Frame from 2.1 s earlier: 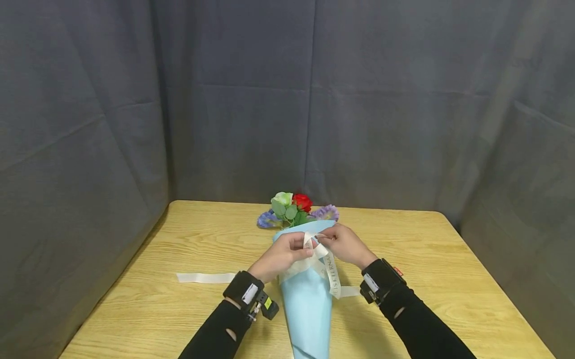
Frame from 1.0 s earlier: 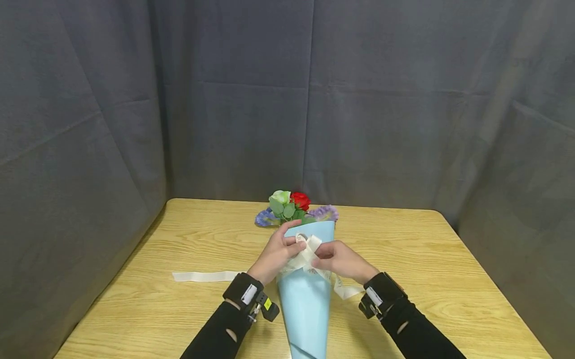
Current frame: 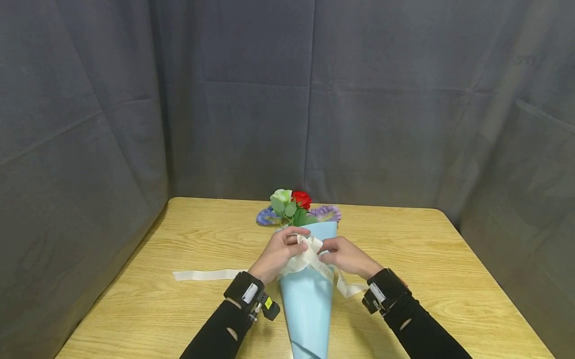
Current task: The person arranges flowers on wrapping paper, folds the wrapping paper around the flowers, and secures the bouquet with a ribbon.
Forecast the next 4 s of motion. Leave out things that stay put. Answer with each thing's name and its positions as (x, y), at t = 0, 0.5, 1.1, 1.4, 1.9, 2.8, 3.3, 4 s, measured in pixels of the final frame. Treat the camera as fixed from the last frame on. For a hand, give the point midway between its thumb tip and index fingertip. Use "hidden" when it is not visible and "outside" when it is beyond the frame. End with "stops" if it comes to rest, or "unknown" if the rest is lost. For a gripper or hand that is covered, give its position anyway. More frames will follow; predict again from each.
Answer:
left hand: (309, 236) (309, 235) (309, 237) (309, 237) (310, 238) (313, 247) (308, 247) (303, 243)
right hand: (316, 252) (313, 246) (308, 238) (309, 239) (311, 238) (313, 234) (318, 234) (324, 237)

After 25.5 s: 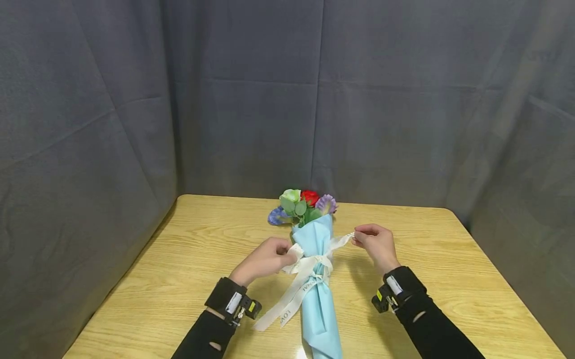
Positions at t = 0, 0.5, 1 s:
cream printed ribbon: (312, 265) (323, 259) (327, 263)
left hand: (292, 255) (340, 281) (335, 275)
right hand: (353, 228) (336, 217) (327, 221)

